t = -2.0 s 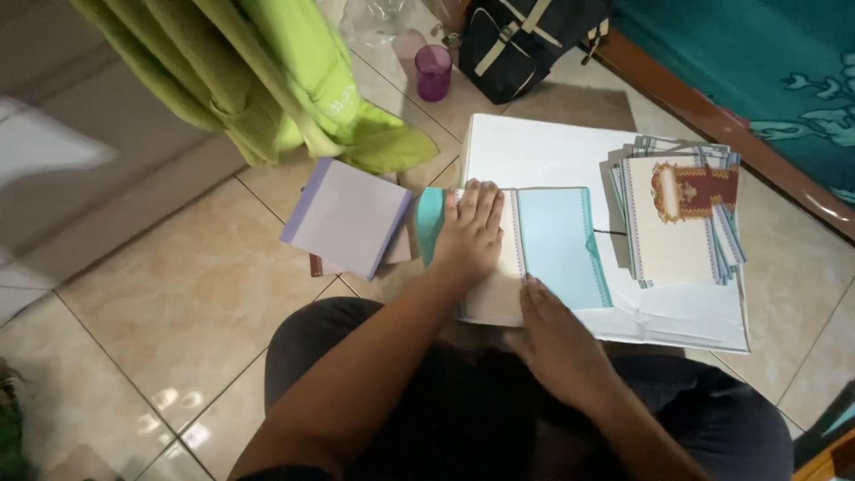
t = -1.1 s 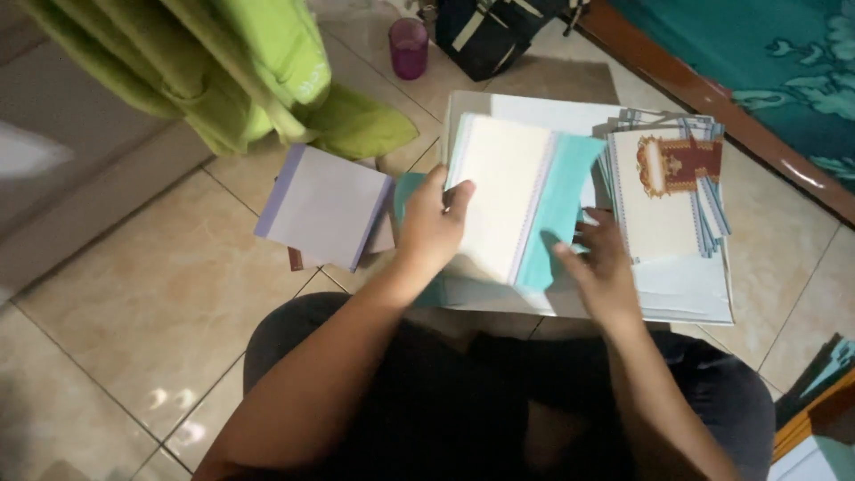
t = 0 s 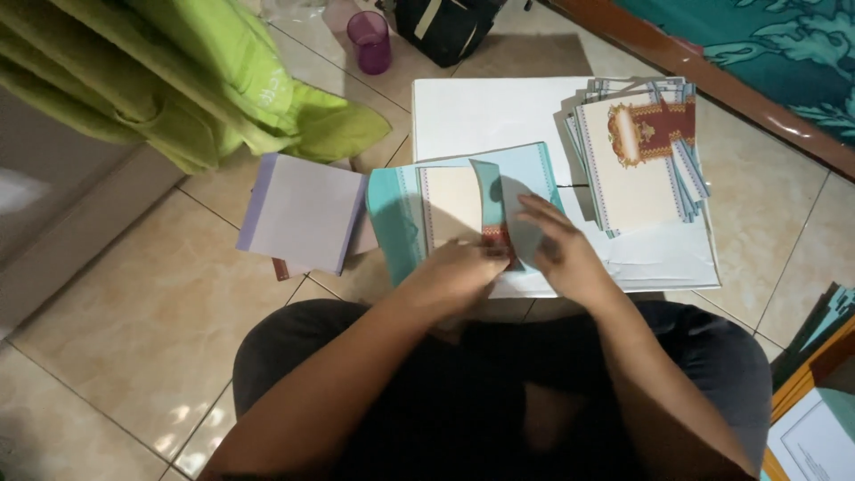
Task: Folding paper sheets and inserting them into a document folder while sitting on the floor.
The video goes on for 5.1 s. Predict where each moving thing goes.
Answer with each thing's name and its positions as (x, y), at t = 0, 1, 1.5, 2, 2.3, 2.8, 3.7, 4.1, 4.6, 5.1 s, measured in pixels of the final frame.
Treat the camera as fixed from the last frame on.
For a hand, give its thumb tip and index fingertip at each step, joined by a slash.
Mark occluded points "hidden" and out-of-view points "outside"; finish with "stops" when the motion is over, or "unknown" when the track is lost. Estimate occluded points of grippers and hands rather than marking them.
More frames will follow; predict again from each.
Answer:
teal and cream invitation card: (465, 220) (627, 157) stops
teal and cream invitation card: (529, 187) (472, 216) (475, 219) (441, 226) (451, 225) (446, 218) (432, 222) (436, 221) (440, 221) (462, 209)
left hand: (490, 275)/(502, 268) (493, 244)/(481, 190) (491, 243)/(476, 195) (431, 176)/(423, 148) (452, 207)/(443, 168) (447, 202)/(439, 162) (436, 220)/(437, 218) (445, 220)/(442, 184) (436, 204)/(436, 181) (421, 159)/(421, 153)
right hand: (540, 251)/(513, 213) (539, 217)/(567, 201) (552, 215)/(556, 198) (473, 268)/(474, 231) (472, 217)/(474, 185) (493, 256)/(501, 223) (459, 263)/(450, 217) (459, 237)/(458, 199) (473, 290)/(476, 243) (496, 265)/(504, 233)

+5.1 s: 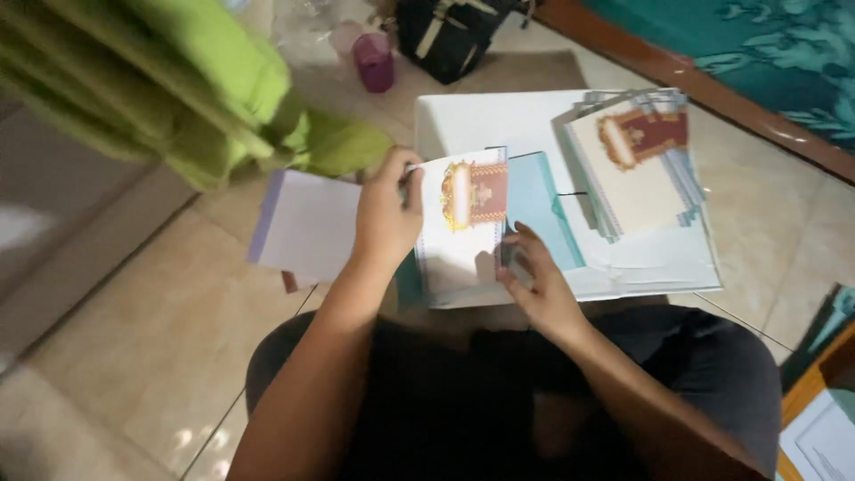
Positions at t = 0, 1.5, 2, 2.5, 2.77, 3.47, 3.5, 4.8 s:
teal and cream invitation card: (462, 220) (628, 169) stops
teal and cream invitation card: (538, 207) (468, 227) (422, 235) (437, 236) (438, 245) (441, 241) (441, 243) (513, 204)
left hand: (422, 173)/(422, 166) (484, 258)/(480, 214) (417, 181)/(409, 142) (443, 207)/(440, 173) (451, 225)/(466, 196) (457, 230)/(493, 196) (458, 231)/(494, 197) (547, 292)/(555, 231)
right hand: (497, 274)/(503, 243) (550, 231)/(561, 219) (469, 290)/(468, 248) (452, 223)/(454, 182) (509, 319)/(493, 286) (483, 276)/(504, 232) (481, 274)/(501, 233) (547, 230)/(540, 222)

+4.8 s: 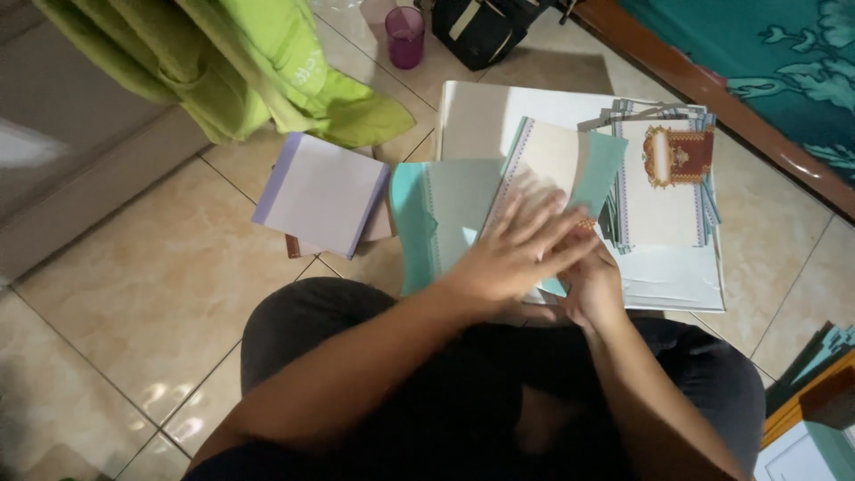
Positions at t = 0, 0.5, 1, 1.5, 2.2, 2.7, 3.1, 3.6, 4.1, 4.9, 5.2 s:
teal and cream invitation card: (550, 198) (542, 220) (548, 220) (669, 186) stops
teal and cream invitation card: (452, 214) (452, 214) (452, 214) (452, 214) (502, 231) (502, 228) (487, 225) (472, 230) (472, 227) (509, 195) (499, 192)
left hand: (566, 292)/(589, 231) (516, 213)/(505, 194) (519, 208)/(510, 181) (500, 253)/(495, 208) (430, 202)/(399, 165) (511, 279)/(512, 223) (503, 234)/(495, 193) (491, 245)/(487, 193) (495, 239)/(489, 187) (470, 172)/(465, 164) (466, 194)/(449, 168)
right hand: (574, 231)/(566, 222) (583, 235)/(588, 217) (599, 232)/(602, 222) (672, 213)/(686, 187) (552, 245)/(592, 222) (579, 236)/(591, 212) (521, 253)/(506, 222) (503, 269)/(518, 244) (507, 261)/(525, 230) (554, 226)/(573, 203) (579, 225)/(558, 209)

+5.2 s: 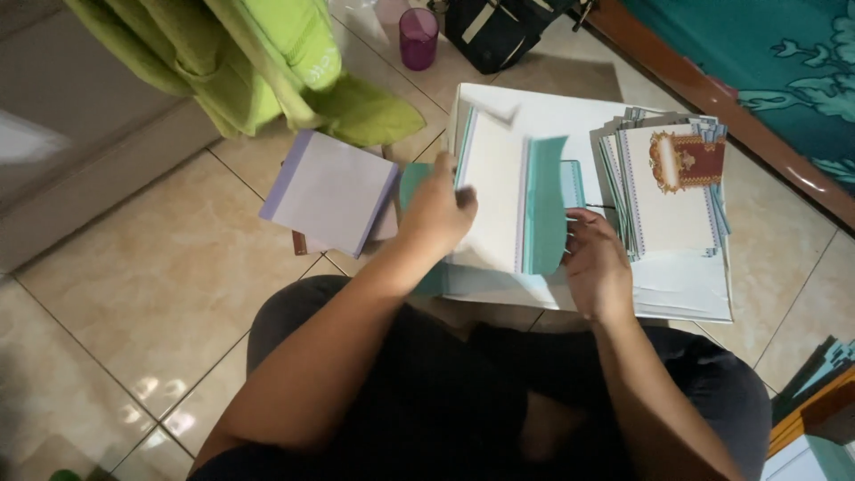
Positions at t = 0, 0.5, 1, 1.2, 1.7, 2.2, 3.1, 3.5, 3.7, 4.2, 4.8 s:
teal and cream invitation card: (508, 194) (494, 217) (499, 224) (496, 223) (496, 228) (500, 201) (676, 185) stops
teal and cream invitation card: (501, 285) (501, 285) (501, 285) (501, 285) (501, 285) (501, 285) (516, 226) (502, 229) (503, 230) (487, 212) (472, 230)
left hand: (474, 194)/(457, 169) (524, 237)/(508, 222) (520, 268)/(520, 261) (523, 267)/(522, 264) (503, 273)/(522, 261) (504, 239)/(508, 247) (480, 211)/(472, 152) (452, 198)/(407, 156) (448, 193)/(408, 159) (467, 224)/(470, 193) (476, 232)/(465, 187)
right hand: (587, 229)/(566, 212) (542, 237)/(529, 220) (557, 228)/(532, 193) (557, 235)/(529, 196) (545, 239)/(527, 207) (547, 237)/(534, 210) (628, 213)/(655, 200) (546, 242)/(589, 231) (561, 245)/(597, 218) (528, 267)/(509, 229) (506, 258)/(534, 220)

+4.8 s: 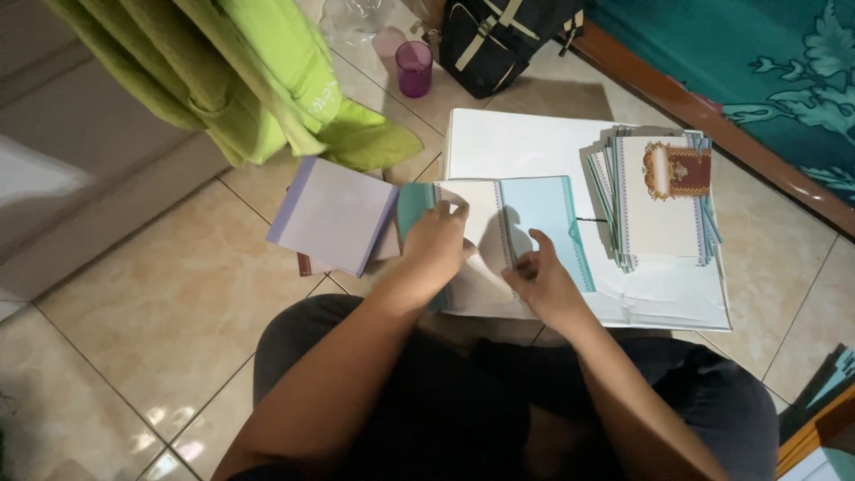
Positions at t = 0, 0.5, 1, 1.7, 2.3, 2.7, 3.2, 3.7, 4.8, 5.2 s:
teal and cream invitation card: (470, 247) (510, 213) (544, 211) (540, 204) (673, 164) (657, 188) (659, 198) stops
teal and cream invitation card: (541, 220) (541, 220) (541, 220) (541, 220) (541, 220) (541, 220) (493, 238) (496, 239) (505, 226) (517, 230)
left hand: (474, 249)/(462, 206) (477, 237)/(466, 158) (505, 222)/(494, 191) (483, 225)/(498, 219) (480, 204)/(472, 159) (485, 235)/(483, 204) (488, 262)/(469, 216) (512, 299)/(510, 255) (502, 215)/(489, 227) (477, 223)/(479, 225)
right hand: (505, 273)/(531, 234) (556, 251)/(544, 220) (571, 244)/(563, 240) (557, 253)/(617, 208) (686, 209)/(711, 190) (644, 214)/(672, 192) (541, 249)/(581, 230) (576, 244)/(594, 212) (512, 267)/(514, 242) (605, 244)/(597, 216)

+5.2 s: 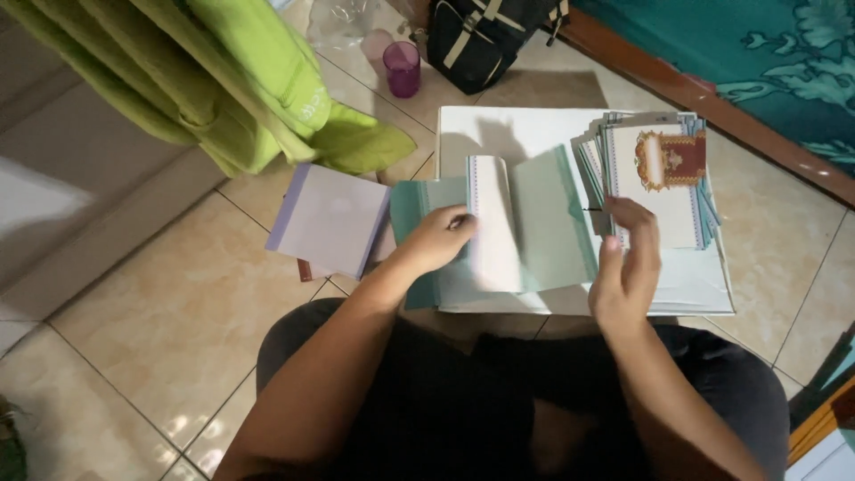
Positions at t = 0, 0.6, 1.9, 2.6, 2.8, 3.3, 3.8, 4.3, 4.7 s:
teal and cream invitation card: (514, 224) (468, 238) (465, 245) (449, 245) (446, 245) (473, 205) (483, 221) (469, 218) (538, 185)
left hand: (475, 220)/(478, 221) (485, 242)/(481, 204) (473, 228)/(454, 179) (472, 224)/(459, 186) (473, 225)/(459, 185) (483, 186)/(485, 187) (472, 213)/(460, 198) (486, 191)/(471, 186) (483, 203)/(481, 194)
right hand: (602, 235)/(594, 207) (502, 258)/(499, 226) (511, 288)/(518, 252) (496, 275)/(516, 241) (496, 264)/(518, 228) (570, 217)/(594, 196) (541, 240)/(546, 218) (500, 284)/(502, 218) (573, 227)/(582, 216)

